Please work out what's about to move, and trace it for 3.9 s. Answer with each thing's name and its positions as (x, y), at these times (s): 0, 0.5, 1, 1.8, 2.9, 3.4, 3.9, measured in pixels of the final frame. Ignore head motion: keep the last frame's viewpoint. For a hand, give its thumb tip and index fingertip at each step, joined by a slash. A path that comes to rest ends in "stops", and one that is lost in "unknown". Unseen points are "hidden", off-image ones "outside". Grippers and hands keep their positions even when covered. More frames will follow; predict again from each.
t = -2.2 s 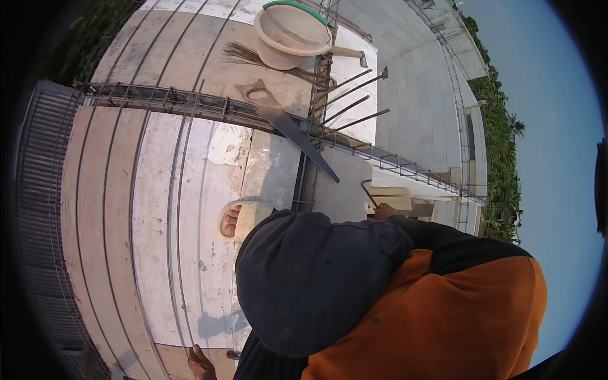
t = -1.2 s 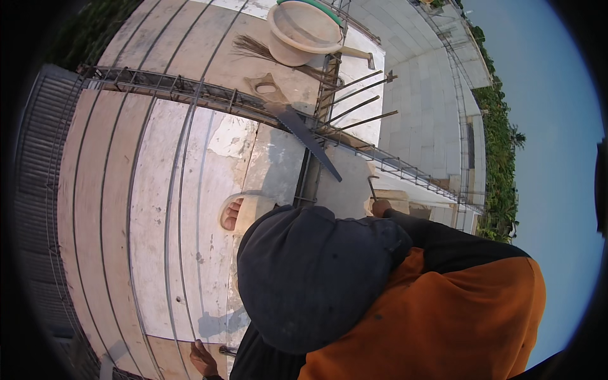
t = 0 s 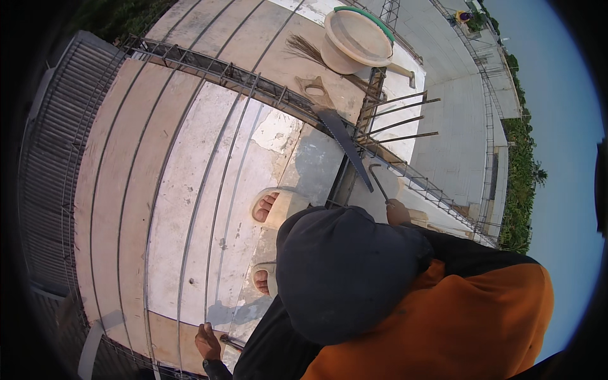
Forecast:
long straight steel rebar rod: (210, 249) (215, 247) (219, 247) (223, 245) (230, 255) (232, 251) (225, 251)
hooked steel rebar bending tool: (382, 189) (382, 189) (375, 193) (371, 194) (370, 204) stops
left hand: (207, 324)/(208, 329) (206, 322)/(207, 328) (208, 324)/(207, 329) (215, 339)/(217, 346) (210, 334)/(212, 343) (217, 333)/(218, 341) (208, 333)/(208, 341)
right hand: (387, 205)/(386, 201) (388, 204)/(388, 201) (376, 213)/(380, 209) (372, 227)/(374, 220) (368, 218)/(377, 217) (328, 187)/(330, 191) (405, 196)/(400, 213)

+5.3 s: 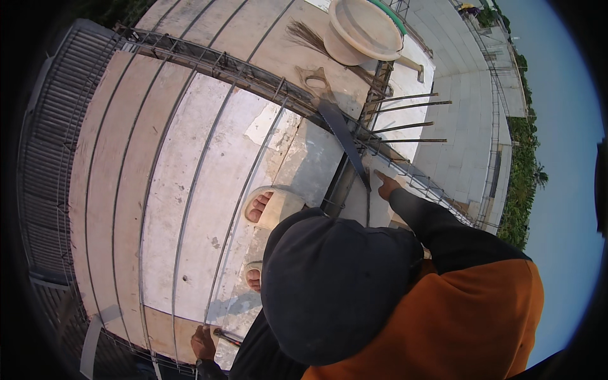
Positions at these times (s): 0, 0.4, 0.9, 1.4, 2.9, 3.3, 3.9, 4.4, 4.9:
long straight steel rebar rod: (224, 247) (224, 247) (226, 251) (226, 244) (219, 234) (223, 237) (223, 237) (223, 234) (225, 228)
left hand: (205, 325)/(206, 333) (207, 325)/(206, 330) (208, 326)/(208, 333) (212, 311)/(212, 320) (212, 250)/(214, 256) (217, 250)/(218, 258) (220, 248)/(218, 247) (221, 238)/(222, 242) (224, 232)/(221, 244)
right hand: (381, 189)/(375, 169) (376, 175)/(376, 161) (320, 167)/(319, 150) (251, 148)/(254, 156) (254, 140)/(264, 147) (298, 82)/(296, 63) (301, 83)/(299, 64) (304, 93)/(297, 73) (302, 93)/(299, 71)

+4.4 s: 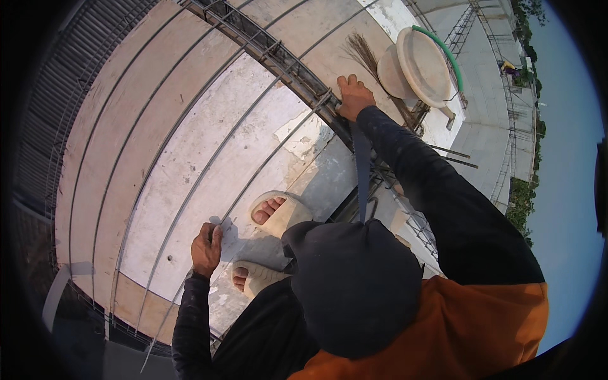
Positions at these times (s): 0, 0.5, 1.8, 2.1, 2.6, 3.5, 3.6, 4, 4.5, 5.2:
long straight steel rebar rod: (220, 224) (224, 219) (228, 215) (228, 215) (230, 214) (243, 199) (243, 198) (244, 197) (243, 199) (244, 193)
left hand: (219, 228)/(217, 231) (222, 223)/(216, 233) (245, 193)/(236, 203) (245, 193)/(237, 203) (246, 194)/(239, 205) (265, 175)/(257, 185) (264, 174)/(257, 184) (264, 171)/(257, 178) (262, 170)/(257, 183) (261, 170)/(255, 176)
right hand: (341, 108)/(342, 86) (340, 107)/(344, 85) (342, 105)/(343, 81) (343, 106)/(344, 81) (344, 106)/(346, 87) (342, 105)/(340, 90) (343, 106)/(340, 90) (345, 105)/(340, 86) (344, 103)/(343, 84) (306, 113)/(306, 118)

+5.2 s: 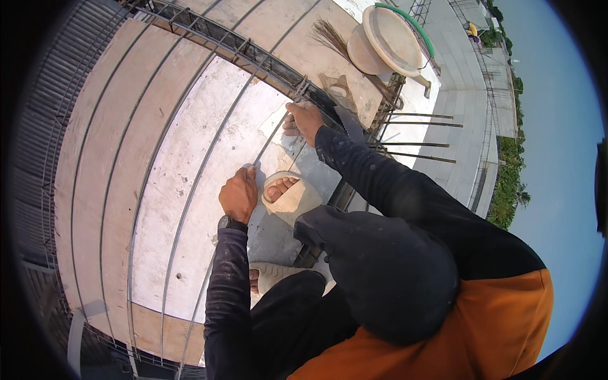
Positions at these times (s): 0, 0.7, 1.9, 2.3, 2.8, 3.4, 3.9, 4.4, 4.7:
long straight steel rebar rod: (239, 195) (243, 177) (240, 175) (234, 185) (235, 165) (235, 167) (240, 169) (234, 175) (241, 179)
hand saw with wooden handle: (351, 122) (359, 115) (365, 135) (347, 221) (334, 223) (386, 233) (363, 223) (399, 182) (399, 182)
left hand: (252, 169)/(247, 176) (263, 145)/(252, 144) (258, 148)/(248, 145) (251, 157)/(243, 150) (247, 151)/(240, 146) (249, 158)/(239, 144) (257, 158)/(239, 152) (247, 160)/(236, 156) (251, 163)/(244, 160)
right hand: (285, 105)/(286, 110) (348, 130)/(353, 122) (371, 200)/(367, 207) (361, 269)/(360, 273) (340, 274)/(339, 275) (360, 273)/(356, 274) (341, 264)/(337, 265) (438, 125)/(436, 124) (407, 62)/(404, 70)

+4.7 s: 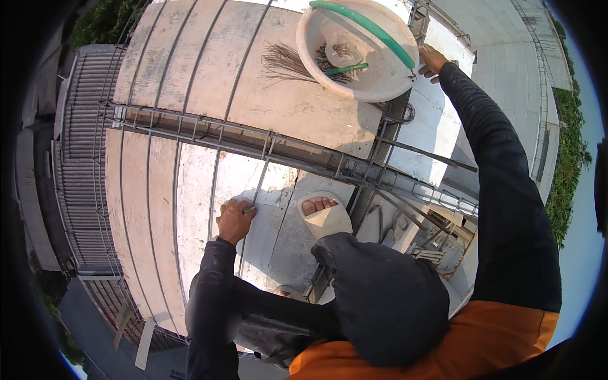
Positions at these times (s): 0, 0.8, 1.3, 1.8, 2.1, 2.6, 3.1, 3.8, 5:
long straight steel rebar rod: (248, 228) (246, 221) (248, 222) (247, 222) (247, 224) (247, 227) (247, 230) (245, 220) (252, 210)
hatchet with wooden handle: (453, 64) (497, 68) (511, 54) (360, 132) (359, 117) (346, 117) stops
left hand: (254, 212)/(249, 208) (258, 210)/(253, 206) (258, 207)/(254, 201) (258, 207)/(253, 203) (255, 208)/(252, 206) (256, 209)/(252, 207) (256, 210)/(251, 208) (258, 205)/(252, 196) (264, 192)/(258, 183)
right hand: (416, 45)/(419, 52) (521, 82)/(512, 76) (517, 152)/(507, 122) (410, 145)/(417, 131) (401, 132)/(407, 117) (382, 133)/(385, 115) (383, 133)/(383, 121) (384, 129)/(383, 118) (387, 134)/(388, 125)

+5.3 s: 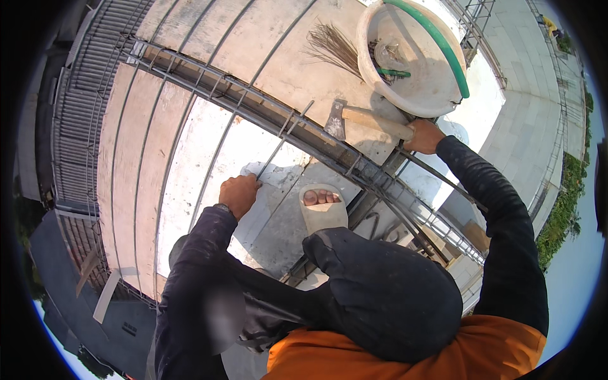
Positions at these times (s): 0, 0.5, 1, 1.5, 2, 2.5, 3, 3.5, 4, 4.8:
long straight steel rebar rod: (247, 193) (261, 181) (266, 182) (269, 174) (274, 171) (275, 176) (273, 175) (264, 174) (263, 176) (283, 142)
hatchet with wooden handle: (371, 121) (371, 120) (370, 120) (370, 120) (370, 123) (368, 122) (370, 121) (371, 121) (377, 123) (385, 119)
white bucket with green handle: (411, 58) (411, 58) (411, 58) (411, 58) (411, 58) (411, 58) (411, 58) (411, 58) (411, 58) (420, 46)
left hand: (261, 183)/(252, 184) (273, 170)/(261, 174) (279, 168)/(268, 177) (281, 161)/(270, 165) (282, 165)/(270, 173) (277, 175)/(270, 184) (266, 186)/(266, 193) (258, 179)/(259, 190) (265, 184)/(255, 189) (274, 135)/(269, 131)
right hand: (406, 148)/(406, 137) (405, 145)/(408, 135) (403, 146)/(404, 135) (403, 146)/(405, 134) (402, 147)/(403, 136) (401, 150)/(401, 139) (398, 148)/(399, 136) (401, 147)/(403, 136) (401, 143)/(407, 126) (466, 77)/(457, 81)

